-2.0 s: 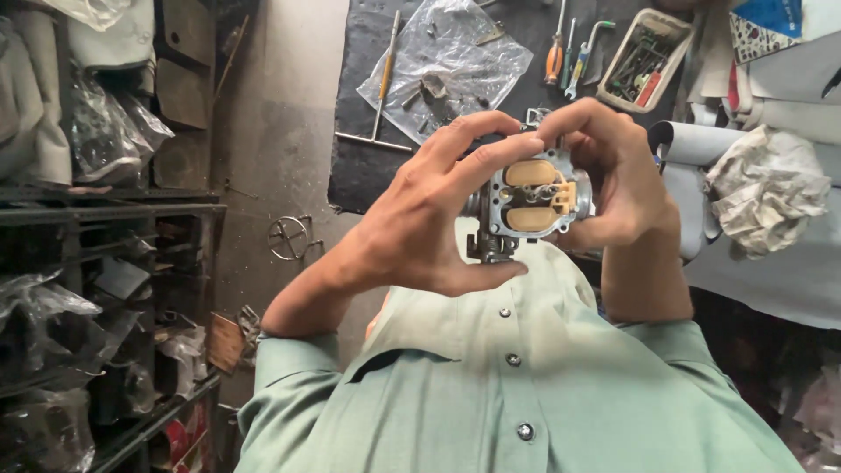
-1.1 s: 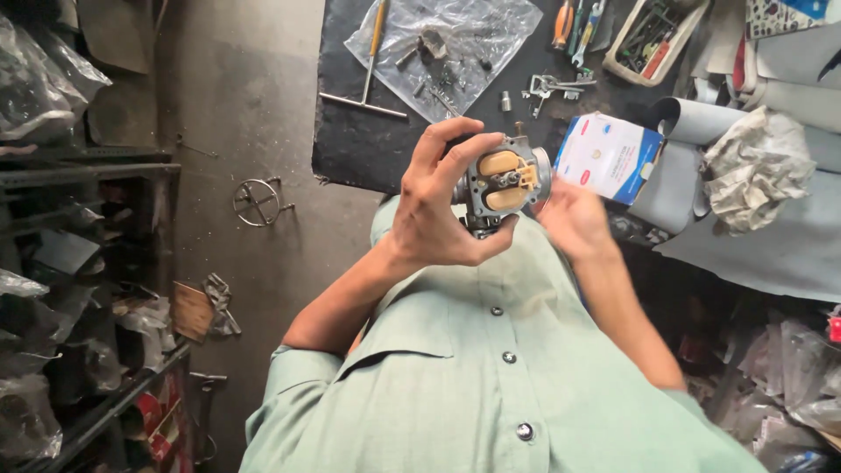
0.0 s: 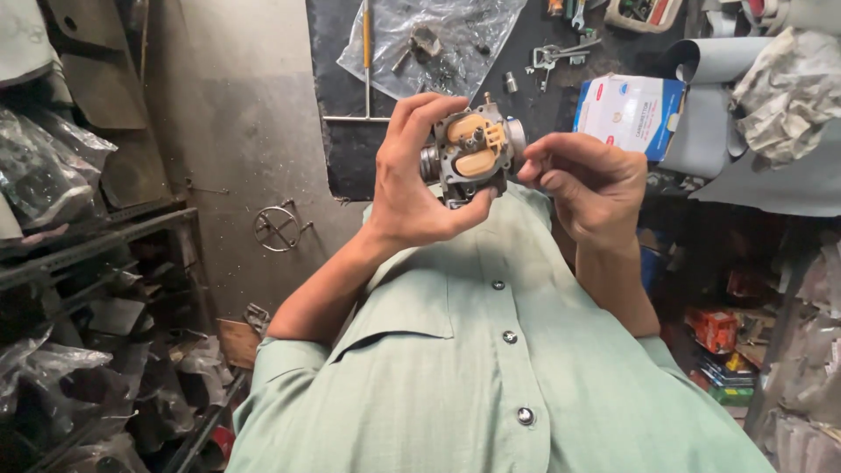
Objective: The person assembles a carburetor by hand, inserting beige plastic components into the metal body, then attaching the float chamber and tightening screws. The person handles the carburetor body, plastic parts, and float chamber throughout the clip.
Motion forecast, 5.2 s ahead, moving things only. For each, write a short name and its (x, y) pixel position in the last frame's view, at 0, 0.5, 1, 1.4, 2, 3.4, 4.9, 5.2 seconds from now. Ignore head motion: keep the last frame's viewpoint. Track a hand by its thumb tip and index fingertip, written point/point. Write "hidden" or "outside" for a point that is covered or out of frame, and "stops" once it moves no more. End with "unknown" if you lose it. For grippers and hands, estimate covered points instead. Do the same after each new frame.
metal carburetor body with beige float: (472, 150) (468, 154) (464, 151) (466, 152) (475, 159) (516, 240) (582, 253) (594, 266)
thin metal float pin: hidden (530, 156) (514, 154) (514, 157) (523, 167) (555, 268) (607, 297) (609, 317)
left hand: (480, 187)/(459, 101) (477, 191)/(452, 105) (480, 183)/(439, 100) (484, 181)/(435, 98) (495, 186)/(441, 125) (525, 285)/(502, 199) (561, 286)/(575, 226) (569, 291)/(589, 239)
right hand: (544, 178)/(548, 141) (541, 175)/(537, 162) (516, 159)/(533, 158) (510, 161)/(529, 165) (522, 174)/(537, 175) (552, 300)/(548, 186) (598, 328)/(600, 206) (593, 350)/(618, 222)

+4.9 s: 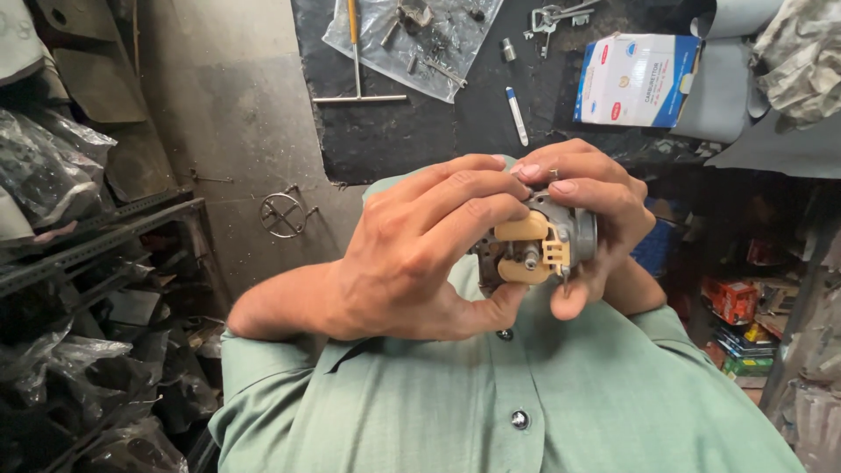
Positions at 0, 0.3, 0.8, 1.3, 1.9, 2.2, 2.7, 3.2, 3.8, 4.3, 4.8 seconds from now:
metal carburetor body with beige float: (536, 236) (545, 252) (571, 270) (598, 268) (651, 278) (672, 278) (686, 272) (669, 250) (548, 194) (458, 167) (435, 137)
thin metal float pin: (565, 284) (562, 307) hidden hidden hidden hidden hidden hidden hidden hidden hidden
left hand: (515, 272)/(518, 209) (520, 279)/(528, 224) (541, 298)/(557, 252) (567, 293)/(597, 249) (612, 309)/(649, 265) (636, 305)/(675, 267) (647, 303)/(689, 261) (677, 327)/(686, 194) (542, 264)/(509, 156) (458, 231)/(425, 134) (438, 195)/(409, 103)
right hand: (557, 316)/(557, 184) (548, 340)/(572, 203) (564, 346)/(596, 236) (604, 330)/(625, 221) (646, 328)/(686, 244) (667, 327)/(708, 245) (689, 334)/(723, 232) (715, 285)/(696, 176) (627, 207)/(574, 113) (513, 177)/(486, 101) (525, 136)/(534, 84)

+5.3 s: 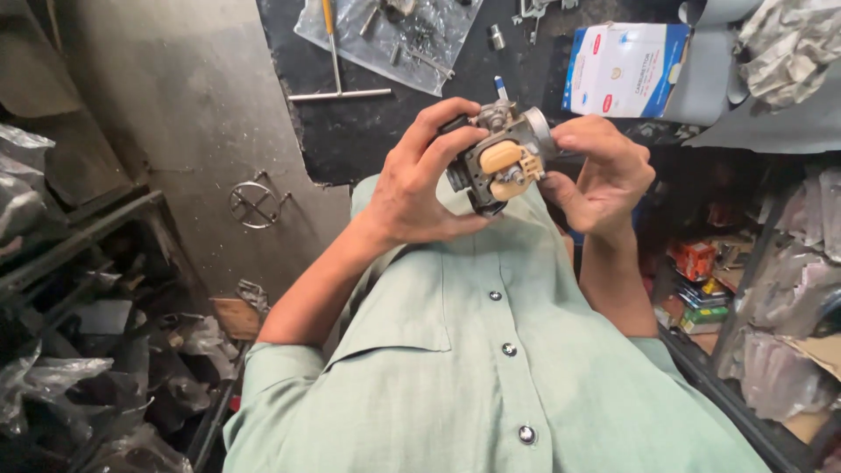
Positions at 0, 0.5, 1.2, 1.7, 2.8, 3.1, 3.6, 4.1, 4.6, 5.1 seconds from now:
metal carburetor body with beige float: (501, 158) (480, 175) (469, 196) (476, 204) (472, 189) (466, 172) (458, 152) (450, 155) (449, 162) (442, 142)
left hand: (490, 210)/(483, 131) (467, 229)/(461, 138) (451, 242)/(462, 162) (452, 253)/(464, 171) (456, 249)/(459, 154) (457, 232)/(447, 135) (459, 213)/(428, 118) (447, 211)/(430, 129) (442, 219)/(427, 129) (427, 203)/(392, 64)
right hand: (544, 174)/(566, 138) (536, 147)/(552, 72) (481, 177)/(478, 77) (551, 53)/(575, 7) (573, 185)/(621, 76) (554, 213)/(573, 113) (483, 257)/(489, 216) (431, 239)/(427, 175) (484, 211)/(480, 74) (451, 169)/(444, 94)

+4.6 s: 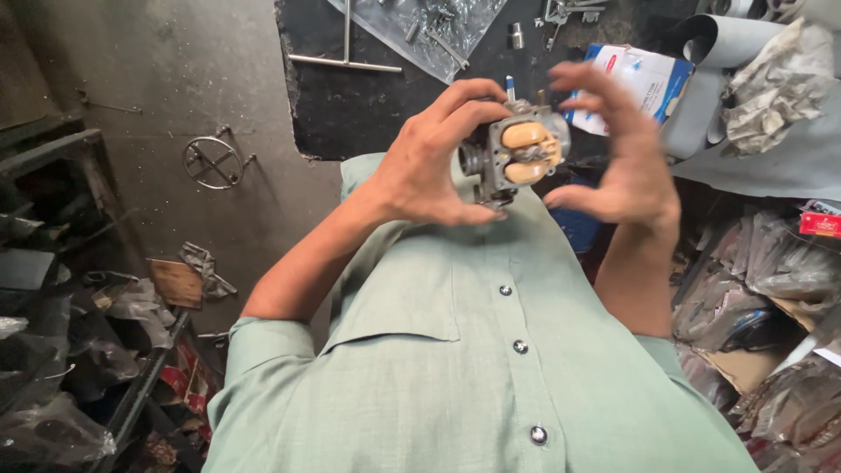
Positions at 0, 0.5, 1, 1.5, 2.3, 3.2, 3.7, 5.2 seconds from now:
metal carburetor body with beige float: (519, 151) (503, 128) (436, 102) (396, 69) (385, 42) (431, 98) (459, 110) (466, 89)
silver float chamber bowl: hidden hidden hidden outside outside (628, 95) (669, 73) (613, 73)
left hand: (496, 209)/(505, 114) (481, 189)/(484, 37) (405, 50)/(442, 53) (352, 19)/(398, 34) outside/(383, 1) (372, 39)/(437, 49) (376, 47)/(457, 57) (384, 35)/(459, 39)
right hand: (546, 207)/(577, 67) (496, 157)/(506, 78) (450, 121)/(446, 49) outside outside (580, 135)/(671, 53) (676, 134)/(670, 42) (703, 63)/(632, 6)

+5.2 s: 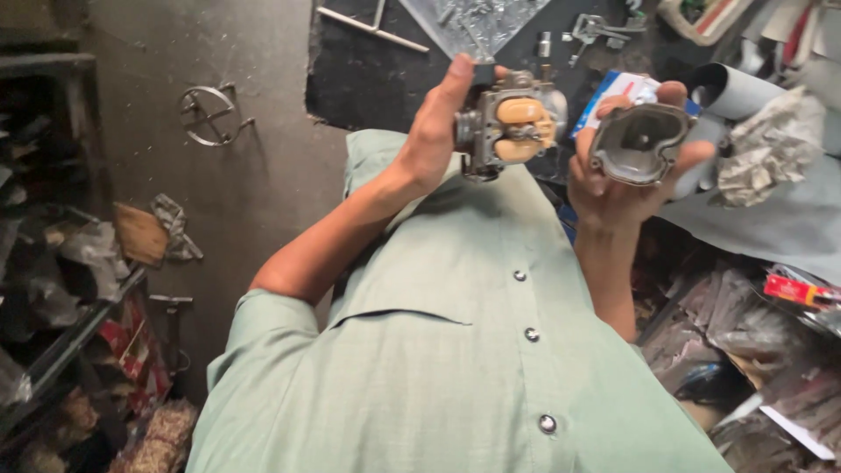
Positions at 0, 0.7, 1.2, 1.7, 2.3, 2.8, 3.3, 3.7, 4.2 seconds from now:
metal carburetor body with beige float: (513, 126) (519, 134) (521, 138) (523, 142) (531, 151) (526, 152) (520, 154) stops
silver float chamber bowl: (640, 145) (639, 160) (656, 164) (644, 165) (641, 189) (610, 183) (567, 178) (545, 169) (534, 162)
left hand: (457, 62)/(514, 80) (466, 69)/(520, 94) (466, 74)/(528, 99) (463, 73)/(524, 97) (479, 82)/(531, 108) (475, 83)/(532, 108) (467, 85)/(526, 107) stops
right hand: (714, 154)/(668, 94) (663, 204)/(651, 107) (712, 197)/(647, 121) (697, 201)/(652, 110) (667, 244)/(679, 129) (571, 209)/(645, 166) (532, 202)/(602, 145) (518, 197)/(575, 139) (506, 190)/(561, 133)

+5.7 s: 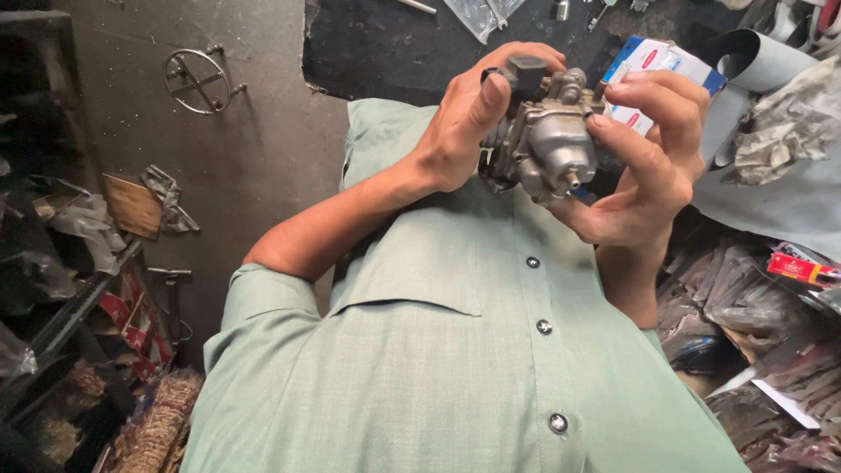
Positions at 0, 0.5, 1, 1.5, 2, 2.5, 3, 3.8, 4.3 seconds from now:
metal carburetor body with beige float: (543, 125) (553, 129) (571, 149) (571, 203) (561, 202) (573, 182) (563, 172) (551, 182) (535, 121)
silver float chamber bowl: (557, 152) (574, 150) (578, 199) (563, 256) (557, 217) (579, 191) (560, 180) (546, 198) (533, 133)
left hand: (492, 88)/(550, 77) (518, 69)/(554, 75) (557, 189)/(572, 103) (554, 278)/(585, 161) (557, 190)/(582, 166) (577, 157)/(587, 159) (560, 151)/(575, 129) (540, 172)/(550, 137) (527, 102)/(540, 80)
right hand: (532, 178)/(594, 122) (545, 168)/(606, 120) (602, 221)/(629, 174) (567, 273)/(598, 257) (546, 261)/(681, 168) (539, 240)/(654, 151) (537, 195)/(539, 176) (564, 84)/(565, 76) (546, 5)/outside

